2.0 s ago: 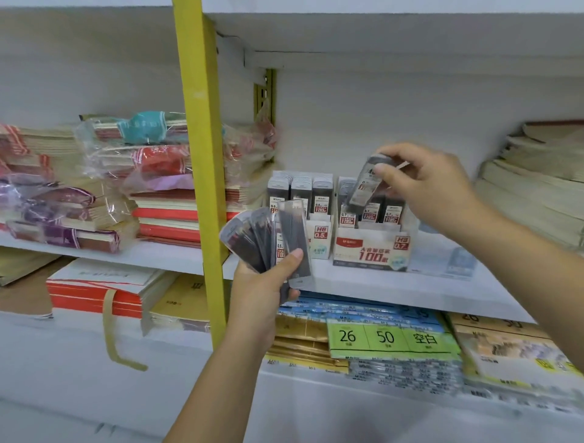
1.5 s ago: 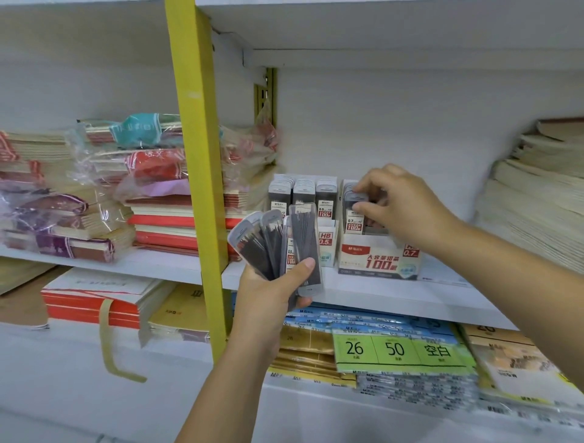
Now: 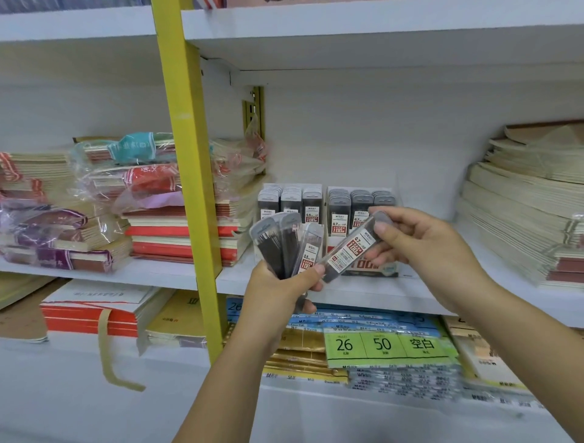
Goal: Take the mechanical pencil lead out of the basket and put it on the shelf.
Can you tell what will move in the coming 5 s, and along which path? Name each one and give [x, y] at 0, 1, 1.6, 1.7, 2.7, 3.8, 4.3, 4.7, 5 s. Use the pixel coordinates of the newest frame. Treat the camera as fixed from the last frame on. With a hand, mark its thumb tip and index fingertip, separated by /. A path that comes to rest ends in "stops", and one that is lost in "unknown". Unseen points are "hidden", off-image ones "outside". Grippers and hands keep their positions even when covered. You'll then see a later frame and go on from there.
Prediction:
pencil lead case with gray cap: [354, 247] [339, 218] stops
pencil lead case with white cap: [309, 253] [315, 261] [294, 189] [289, 198] [289, 214] stops
pencil lead case with gray cap: hidden [294, 241] [237, 256] [233, 259] [264, 261] [369, 203] [361, 208] stops
pencil lead case with gray cap: hidden hidden hidden hidden [248, 255] [289, 258] [315, 259] [339, 266] [352, 264]
pencil lead case with white cap: hidden hidden hidden hidden hidden hidden [301, 250] [330, 254] [341, 258]
left hand: [320, 264]/[310, 253] [322, 260]/[328, 248] [250, 247]/[256, 244] [249, 248]/[254, 245] [267, 255]/[282, 253] [304, 254]/[305, 252] [321, 263]/[327, 253] [334, 266]/[351, 265] [341, 274]/[346, 254]
right hand: [374, 227]/[367, 215] [338, 213]/[328, 197] [300, 168]/[299, 161] [292, 177]/[290, 170] [291, 226]/[283, 218] [378, 187]/[375, 170] [348, 218]/[338, 204] [346, 241]/[340, 222] [355, 237]/[347, 221]

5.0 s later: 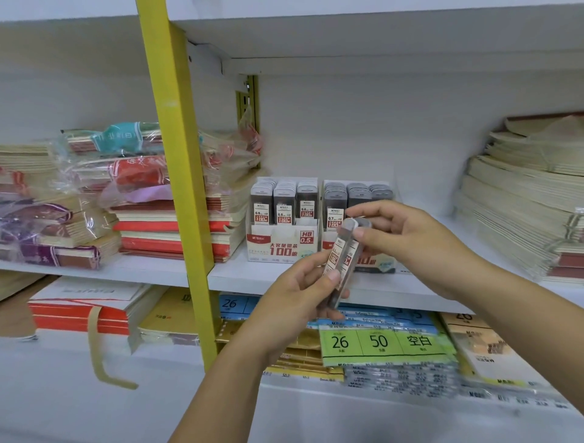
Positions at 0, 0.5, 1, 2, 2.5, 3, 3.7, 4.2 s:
pencil lead case with gray cap: [348, 260] [351, 257] [370, 196] [358, 219] stops
pencil lead case with white cap: [337, 254] [326, 257] [314, 253] [312, 178] [304, 210] [306, 202] stops
left hand: [336, 271]/[341, 249] [330, 270]/[333, 257] [316, 261]/[318, 250] [287, 243]/[278, 214] [292, 258]/[280, 217] [285, 271]/[282, 239] outside outside
right hand: [351, 232]/[343, 215] [360, 230]/[357, 216] [378, 176]/[376, 162] [328, 154]/[325, 145] [304, 187]/[304, 183] [337, 187]/[320, 177] outside outside

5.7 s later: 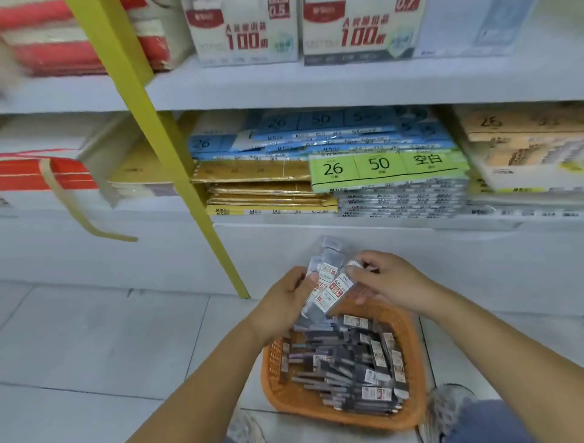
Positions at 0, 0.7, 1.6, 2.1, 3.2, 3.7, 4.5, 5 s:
pencil lead case with gray cap: [332, 292] [344, 109] outside outside stops
pencil lead case with white cap: hidden [315, 47] outside outside outside outside outside outside
pencil lead case with gray cap: hidden [290, 108] [241, 25] [267, 15] [186, 31] [181, 33] [271, 15] outside
pencil lead case with gray cap: [330, 252] [326, 52] outside outside outside outside outside outside
left hand: [315, 270]/[321, 279] [321, 120]/[326, 104] [267, 12]/outside [310, 8]/outside [205, 17]/outside [203, 21]/outside [249, 15]/outside [249, 18]/outside
right hand: [347, 268]/[345, 274] [366, 98]/[357, 100] outside outside outside outside outside outside

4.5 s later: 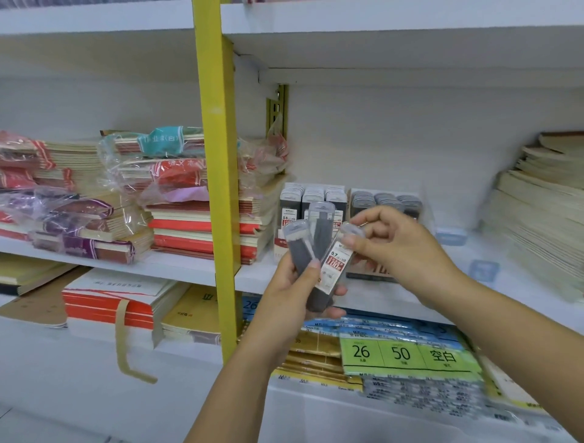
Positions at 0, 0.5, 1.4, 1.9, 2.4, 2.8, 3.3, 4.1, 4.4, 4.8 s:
pencil lead case with gray cap: [335, 264] [414, 216] [416, 207] [416, 207] hidden hidden hidden hidden hidden hidden
pencil lead case with gray cap: [302, 250] [318, 258] [367, 267] [380, 267] [405, 240] [427, 207] [420, 216] [420, 216] [420, 216] hidden
pencil lead case with gray cap: [320, 234] [327, 241] [346, 245] [345, 251] [341, 252] [338, 247] [346, 248] [380, 261] [440, 190] [415, 221]
left hand: [320, 260]/[323, 243] [317, 254]/[322, 240] [356, 268]/[351, 257] [338, 266]/[344, 265] [335, 260]/[342, 259] [331, 253]/[340, 254] [337, 257]/[343, 259] [373, 285]/[371, 257] [359, 255]/[360, 225] [367, 273]/[363, 229]
right hand: [341, 238]/[347, 222] [407, 201]/[414, 189] [355, 246]/[367, 230] [381, 242]/[374, 226] [411, 222]/[403, 198] [421, 190]/[429, 175] [414, 192]/[408, 187] [404, 241]/[384, 225] [458, 169]/[473, 155] [415, 196]/[413, 193]

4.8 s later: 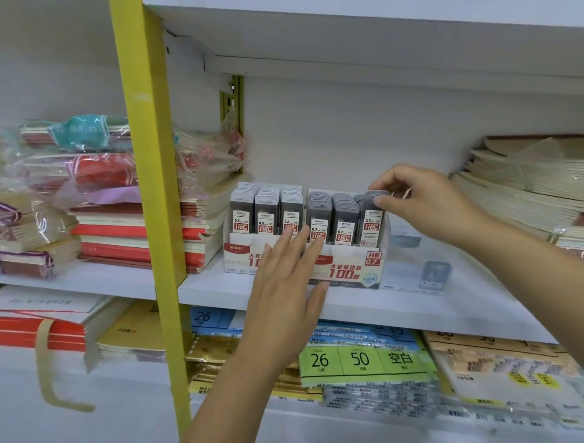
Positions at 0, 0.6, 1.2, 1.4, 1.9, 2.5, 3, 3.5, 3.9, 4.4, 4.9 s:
pencil lead case with white cap: hidden hidden hidden hidden hidden hidden hidden outside outside outside [339, 337]
left hand: [324, 278]/[319, 231] [325, 386]/[333, 356] outside outside outside outside outside outside outside outside [343, 412]/[337, 369]
right hand: [371, 196]/[370, 193] [392, 330]/[379, 326] outside outside outside outside outside outside outside outside [342, 359]/[344, 321]

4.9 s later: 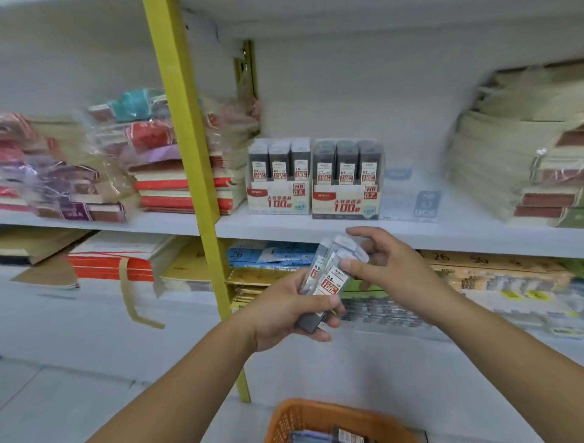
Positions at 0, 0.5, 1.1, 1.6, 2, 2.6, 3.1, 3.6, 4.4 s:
pencil lead case with white cap: [328, 288] [306, 233] [250, 140] [245, 135] [245, 135] hidden hidden hidden hidden
pencil lead case with white cap: [339, 251] [315, 223] [255, 194] [259, 191] [279, 190] [298, 156] [291, 163] hidden hidden
pencil lead case with white cap: hidden hidden hidden hidden [268, 177] [257, 191] [266, 191] [294, 141] [289, 167]
pencil lead case with white cap: [316, 269] [294, 230] [233, 197] [234, 193] [250, 193] [236, 197] [243, 194] [243, 200] [254, 198]
left hand: [340, 299]/[339, 276] [305, 233]/[318, 229] [247, 197]/[250, 188] [251, 193]/[254, 184] [260, 192]/[271, 184] [248, 198]/[258, 189] [254, 196]/[266, 185] [248, 197]/[258, 190] [256, 199]/[263, 193]
right hand: [338, 262]/[342, 238] [343, 216]/[343, 200] [289, 137]/[287, 125] [297, 135]/[290, 133] [286, 165]/[286, 154] [298, 142]/[297, 129] [292, 149]/[282, 139] [296, 127]/[292, 114] [279, 154]/[271, 144]

